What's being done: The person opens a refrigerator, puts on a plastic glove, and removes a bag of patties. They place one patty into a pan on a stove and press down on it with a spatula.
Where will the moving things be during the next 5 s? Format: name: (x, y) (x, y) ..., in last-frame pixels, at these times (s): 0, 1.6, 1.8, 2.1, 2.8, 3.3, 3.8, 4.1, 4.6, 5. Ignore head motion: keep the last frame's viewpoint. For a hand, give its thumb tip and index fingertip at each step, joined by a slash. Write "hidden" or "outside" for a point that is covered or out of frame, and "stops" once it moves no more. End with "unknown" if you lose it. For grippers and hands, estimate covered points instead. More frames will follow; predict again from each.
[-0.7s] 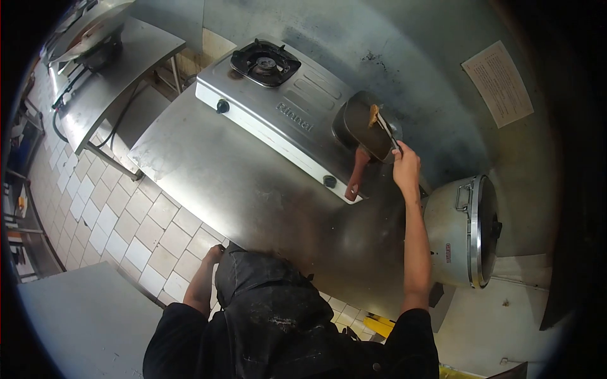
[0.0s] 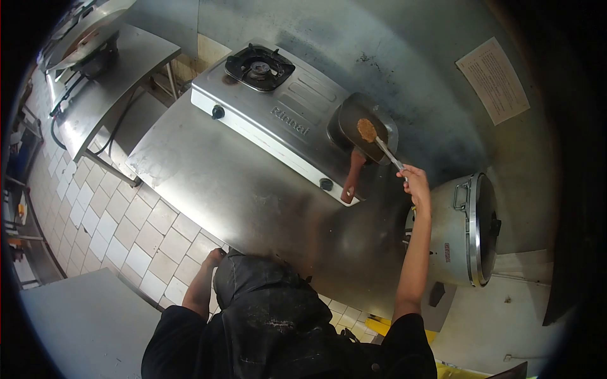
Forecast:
metal tongs: (391, 156) hidden (397, 194) (392, 162) (381, 142) (379, 136) (374, 134) (374, 138) stops
brown patty: (366, 130) (386, 146) (386, 146) (386, 146) (394, 135) (385, 131) (380, 130) (378, 130) stops

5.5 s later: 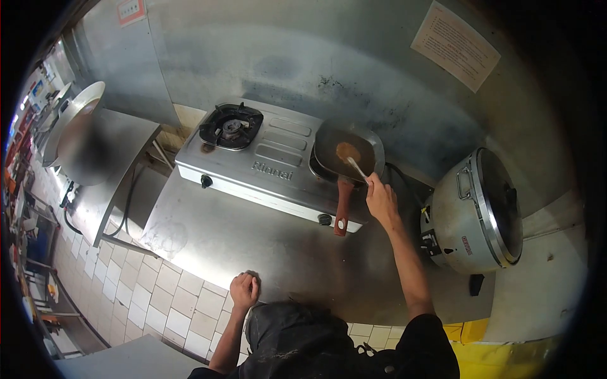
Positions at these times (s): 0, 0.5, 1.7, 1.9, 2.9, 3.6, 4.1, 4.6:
metal tongs: (358, 170) (364, 168) (357, 153) (356, 151) (348, 161) (360, 166) (362, 159) (363, 156)
right hand: (372, 181)/(371, 180) (376, 181)/(375, 180) (367, 160)/(367, 158) (365, 158)/(365, 155) (359, 171)/(358, 167) (371, 177)/(370, 174) (371, 170)/(371, 166) (372, 169)/(371, 165)

